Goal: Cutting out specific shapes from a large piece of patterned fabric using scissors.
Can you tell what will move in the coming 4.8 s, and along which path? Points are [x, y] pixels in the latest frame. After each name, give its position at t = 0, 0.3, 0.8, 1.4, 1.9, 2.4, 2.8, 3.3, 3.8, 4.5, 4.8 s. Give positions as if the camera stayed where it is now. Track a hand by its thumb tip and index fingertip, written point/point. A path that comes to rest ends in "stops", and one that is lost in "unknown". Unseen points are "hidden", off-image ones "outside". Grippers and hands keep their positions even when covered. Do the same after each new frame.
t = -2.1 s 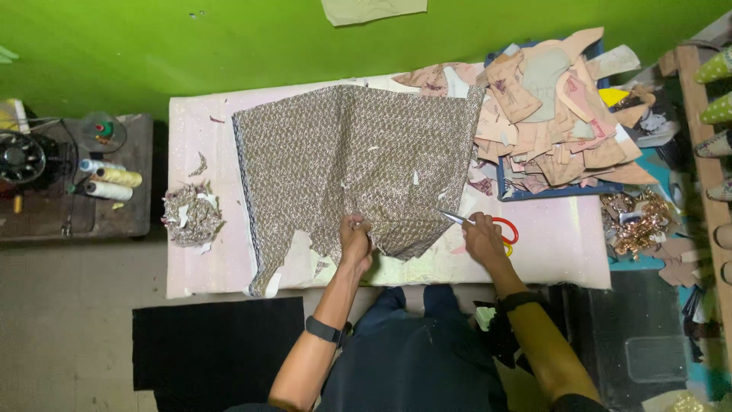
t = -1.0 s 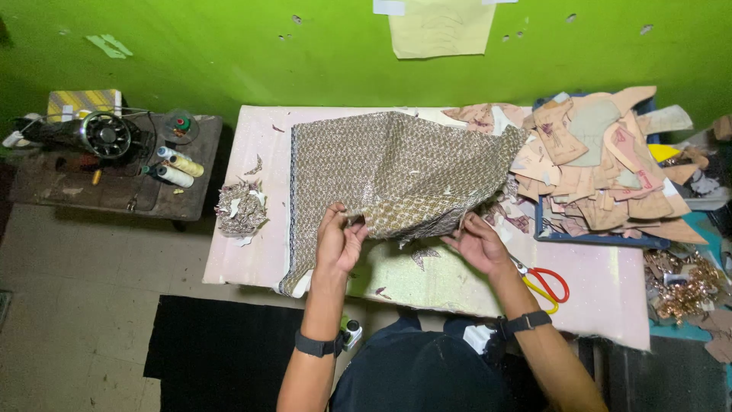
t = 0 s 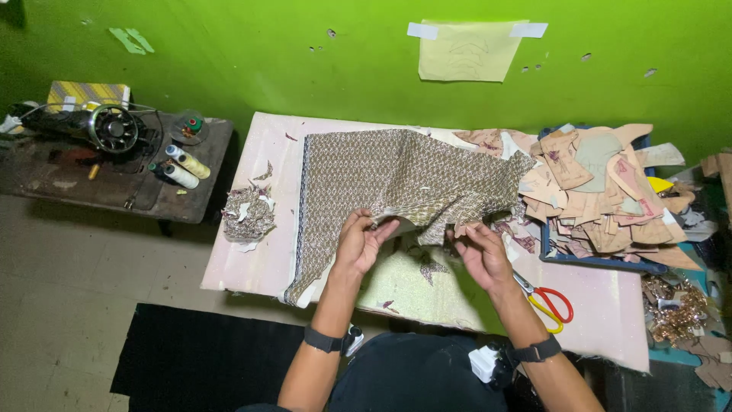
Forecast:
small pink paper template: [451, 233] [456, 232] [437, 248] [425, 264] [425, 268] [432, 265] [431, 263] [429, 258] [447, 234] [459, 231] [491, 241]
left hand: [370, 217]/[369, 212] [340, 214]/[361, 229] [406, 246]/[400, 232] [419, 268]/[420, 246] [418, 278]/[421, 253] [418, 283]/[423, 255] [421, 282]/[424, 254] [421, 277]/[422, 249] [409, 265]/[407, 238] [428, 277]/[436, 257] [366, 230]/[421, 247]
right hand: [471, 229]/[468, 226] [469, 232]/[466, 229] [450, 246]/[448, 243] [444, 256]/[441, 249] [437, 254]/[441, 240] [437, 249]/[434, 236] [435, 247]/[430, 234] [434, 241]/[428, 229] [464, 228]/[464, 225] [473, 225]/[469, 222] [498, 232]/[495, 226]

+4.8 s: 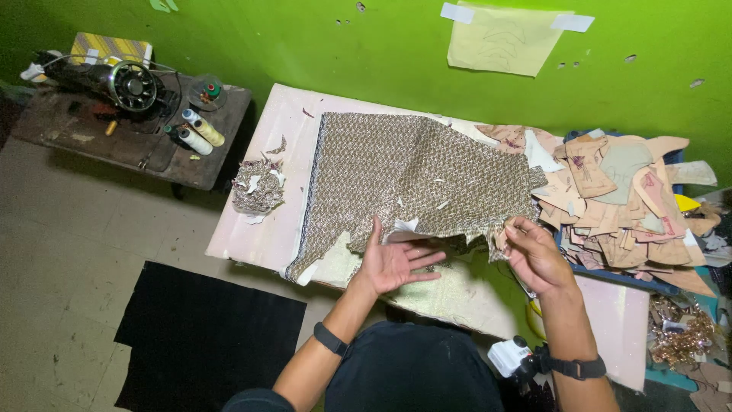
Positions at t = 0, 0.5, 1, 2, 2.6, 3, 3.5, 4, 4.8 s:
small pink paper template: [501, 238] [511, 265] [472, 251] [496, 245] [469, 253] [462, 242] [454, 240] [449, 238] [449, 231]
left hand: [375, 216]/[429, 238] [424, 235]/[434, 230] [418, 180]/[420, 177] [453, 228]/[466, 224] [454, 239]/[462, 240] [453, 246]/[462, 236] [451, 250]/[458, 234] [455, 253]/[461, 242] [450, 235]/[462, 234]
right hand: [511, 230]/[508, 223] [528, 250]/[527, 251] [494, 235]/[489, 236] [509, 235]/[502, 230] [490, 247]/[490, 245] [481, 241]/[487, 234] [471, 243]/[483, 240] [464, 244]/[475, 245] [463, 242]/[476, 244]

